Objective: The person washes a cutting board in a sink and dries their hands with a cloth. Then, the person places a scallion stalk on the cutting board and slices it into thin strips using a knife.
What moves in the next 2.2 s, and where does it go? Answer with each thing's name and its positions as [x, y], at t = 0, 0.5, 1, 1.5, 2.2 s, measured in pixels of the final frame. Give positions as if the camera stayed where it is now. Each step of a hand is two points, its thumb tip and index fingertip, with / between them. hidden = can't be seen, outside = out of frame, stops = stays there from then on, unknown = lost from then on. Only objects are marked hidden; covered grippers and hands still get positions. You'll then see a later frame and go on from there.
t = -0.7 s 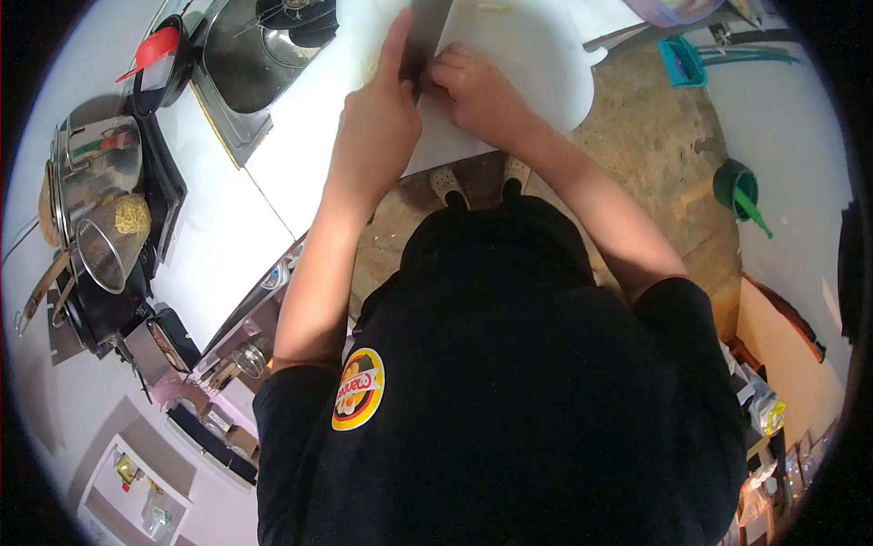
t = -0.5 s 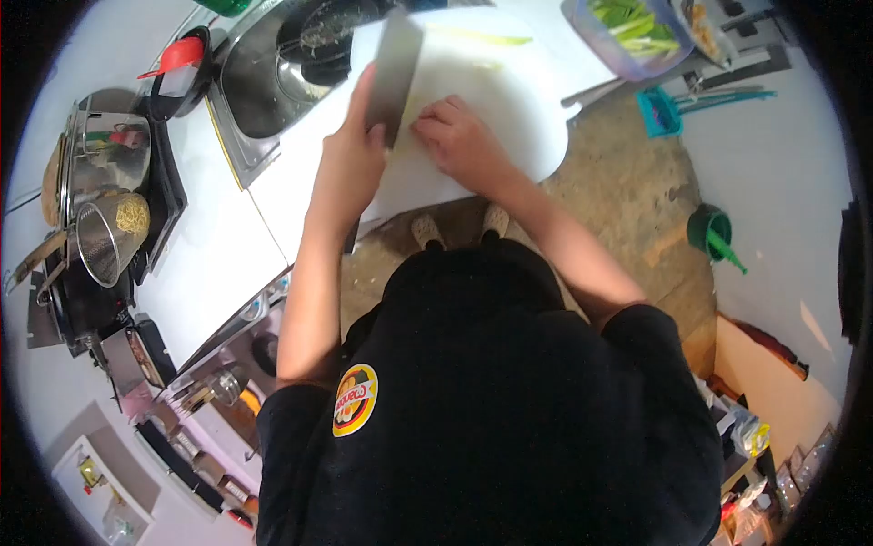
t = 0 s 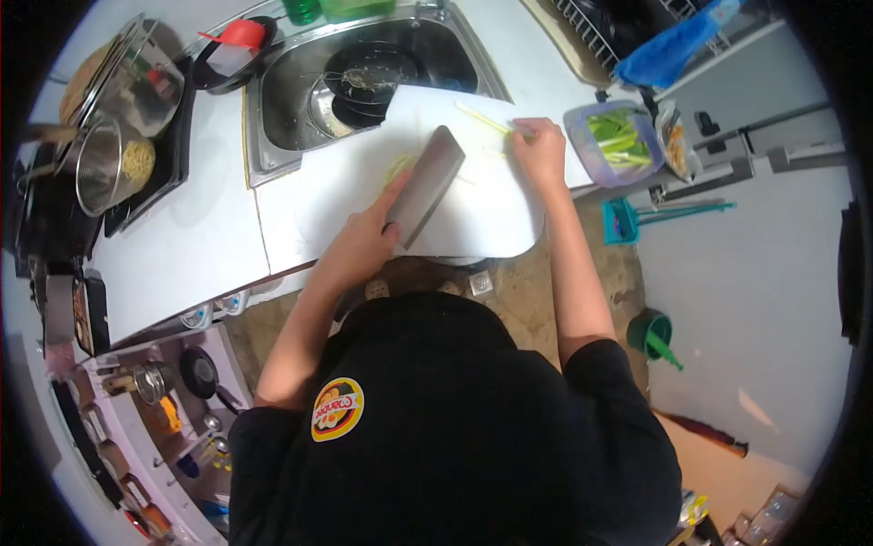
steel cleaver knife: [421, 195] [338, 181] [366, 173] [366, 164] [352, 158]
pale green scallion stalk: [491, 123] [518, 116] [511, 169] [483, 140] [453, 122]
left hand: [394, 230]/[402, 170] [326, 229]/[312, 161] [345, 229]/[351, 167] [346, 206]/[357, 165] [382, 207]/[386, 195]
right hand: [516, 136]/[515, 124] [537, 130]/[534, 124] [528, 172]/[515, 168] [500, 170]/[498, 165] [477, 93]/[473, 98]

